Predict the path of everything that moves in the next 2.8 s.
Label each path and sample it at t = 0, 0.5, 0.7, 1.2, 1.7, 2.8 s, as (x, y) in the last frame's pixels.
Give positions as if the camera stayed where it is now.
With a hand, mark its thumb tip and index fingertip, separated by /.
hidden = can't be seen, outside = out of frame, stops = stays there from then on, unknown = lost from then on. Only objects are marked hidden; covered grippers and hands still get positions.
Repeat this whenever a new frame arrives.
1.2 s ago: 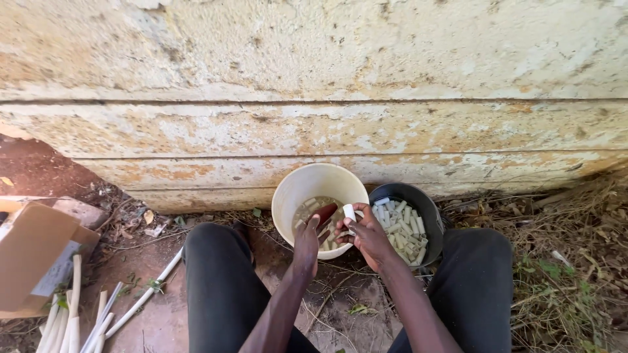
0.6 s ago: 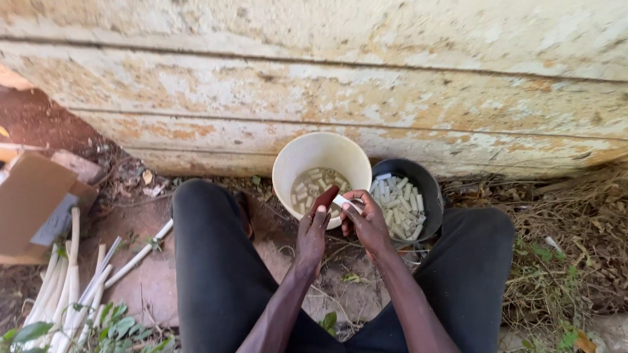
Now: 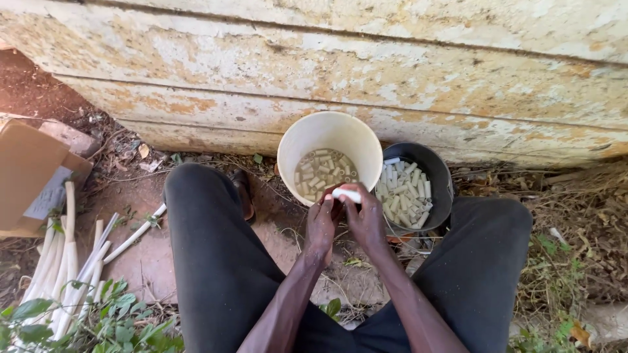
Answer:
short white plastic tube piece: (346, 195) (351, 196) (346, 201) (356, 194) (342, 203) (366, 190)
right hand: (341, 196)/(341, 190) (343, 204)/(339, 195) (342, 204)/(337, 198) (363, 188)/(355, 185) (338, 202)/(339, 198) (363, 193)/(368, 186)

